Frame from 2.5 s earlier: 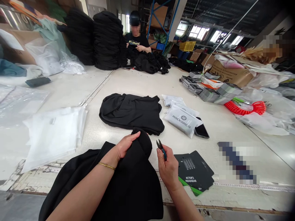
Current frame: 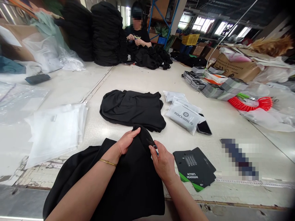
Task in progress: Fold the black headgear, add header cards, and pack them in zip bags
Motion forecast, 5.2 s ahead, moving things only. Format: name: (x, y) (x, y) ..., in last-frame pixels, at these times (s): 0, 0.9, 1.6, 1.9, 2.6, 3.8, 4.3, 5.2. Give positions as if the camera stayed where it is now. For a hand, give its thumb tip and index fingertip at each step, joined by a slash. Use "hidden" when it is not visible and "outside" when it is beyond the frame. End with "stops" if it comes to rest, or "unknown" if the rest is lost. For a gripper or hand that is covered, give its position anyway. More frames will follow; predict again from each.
teal thread snips: (153, 145) (153, 144) (152, 142) (158, 146) (152, 141) (157, 142) (151, 139) (152, 139)
right hand: (152, 147)/(154, 142) (151, 147)/(154, 141) (152, 145)/(152, 141) (155, 147)/(157, 141) (150, 143)/(153, 138) (154, 142)/(156, 137) (149, 141)/(152, 136) (150, 141)/(152, 136)

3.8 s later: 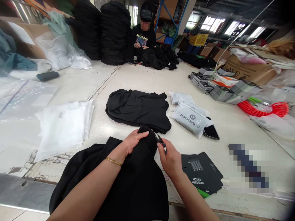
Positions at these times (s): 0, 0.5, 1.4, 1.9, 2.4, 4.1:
teal thread snips: (162, 144) (156, 140) (156, 141) (153, 137) (158, 147) (182, 143)
black fabric headgear: (120, 180) (119, 180) (119, 179) (119, 179) (119, 179) (113, 176)
left hand: (150, 132)/(151, 132) (150, 132)/(151, 133) (148, 129)/(151, 130) (147, 128)/(150, 134) (145, 126)/(149, 134) (139, 120)/(139, 124)
right hand: (160, 144)/(162, 139) (155, 143)/(157, 137) (155, 143)/(157, 137) (155, 141)/(155, 136) (156, 148)/(157, 143) (171, 140)/(171, 139)

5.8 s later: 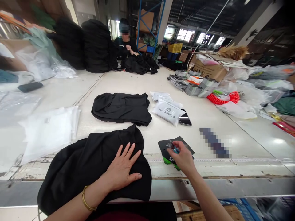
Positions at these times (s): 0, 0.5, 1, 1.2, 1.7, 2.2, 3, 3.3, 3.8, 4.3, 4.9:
teal thread snips: (175, 149) (163, 145) (168, 125) (173, 127) stops
black fabric headgear: (122, 107) (122, 107) (122, 107) (122, 107) (125, 100) (109, 169) (104, 169) (104, 169) (105, 170) (103, 170) (103, 172)
left hand: (141, 176)/(142, 151) (141, 169)/(142, 150) (134, 142)/(137, 134) (109, 119)/(117, 114) (101, 93)/(103, 91) (107, 152)/(107, 149) (132, 124)/(135, 125) (132, 124)/(133, 126) (135, 126)/(134, 126) stops
right hand: (169, 149)/(171, 143) (158, 144)/(158, 143) (167, 127)/(167, 123) (151, 127)/(150, 119) (154, 104)/(151, 103) (144, 175)/(142, 173) (136, 169)/(133, 162) (136, 169)/(133, 162) (130, 217)/(125, 204) (147, 215)/(144, 204) (140, 210)/(138, 205)

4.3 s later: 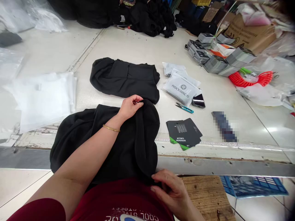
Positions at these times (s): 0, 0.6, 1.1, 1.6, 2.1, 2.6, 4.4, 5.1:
black fabric headgear: (108, 145) (109, 146) (114, 149) (116, 149) (104, 150) (107, 142) hidden hidden
black fabric headgear: (125, 79) (125, 79) (125, 79) (125, 79) (125, 79) (125, 79) (110, 146) (106, 146)
left hand: (143, 103)/(143, 102) (143, 101)/(143, 102) (133, 83)/(135, 83) (85, 135)/(78, 129) (61, 125)/(60, 120) unknown
right hand: (154, 187)/(151, 179) (146, 181)/(144, 177) (160, 161)/(161, 165) (149, 149)/(150, 147) (158, 140)/(159, 141) (161, 138)/(159, 134) (156, 150)/(155, 147) (141, 148)/(137, 146)

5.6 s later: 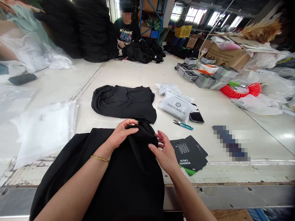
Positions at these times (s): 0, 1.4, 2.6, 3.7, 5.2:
left hand: (138, 128)/(136, 123) (130, 120)/(131, 119) (127, 176)/(131, 153) (123, 181)/(125, 159) (135, 176)/(137, 158)
right hand: (152, 144)/(158, 131) (151, 167)/(150, 164) outside/(136, 215) (151, 218)/(151, 205) outside/(146, 205)

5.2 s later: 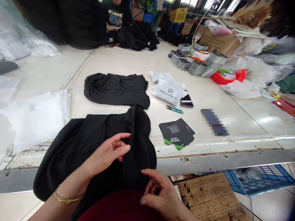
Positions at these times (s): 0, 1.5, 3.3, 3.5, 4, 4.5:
black fabric headgear: (99, 153) (106, 151) hidden hidden hidden hidden
black fabric headgear: (117, 90) (117, 90) (106, 160) (103, 162) (105, 157) (109, 151)
left hand: (130, 147)/(132, 136) (142, 124)/(145, 118) (133, 138)/(133, 138) (156, 132)/(146, 124) (146, 119)/(143, 120) (144, 115)/(147, 112)
right hand: (139, 199)/(141, 172) (139, 135)/(142, 127) (155, 155)/(156, 153) (151, 156)/(151, 155) (149, 157)/(147, 153) (155, 138)/(157, 133)

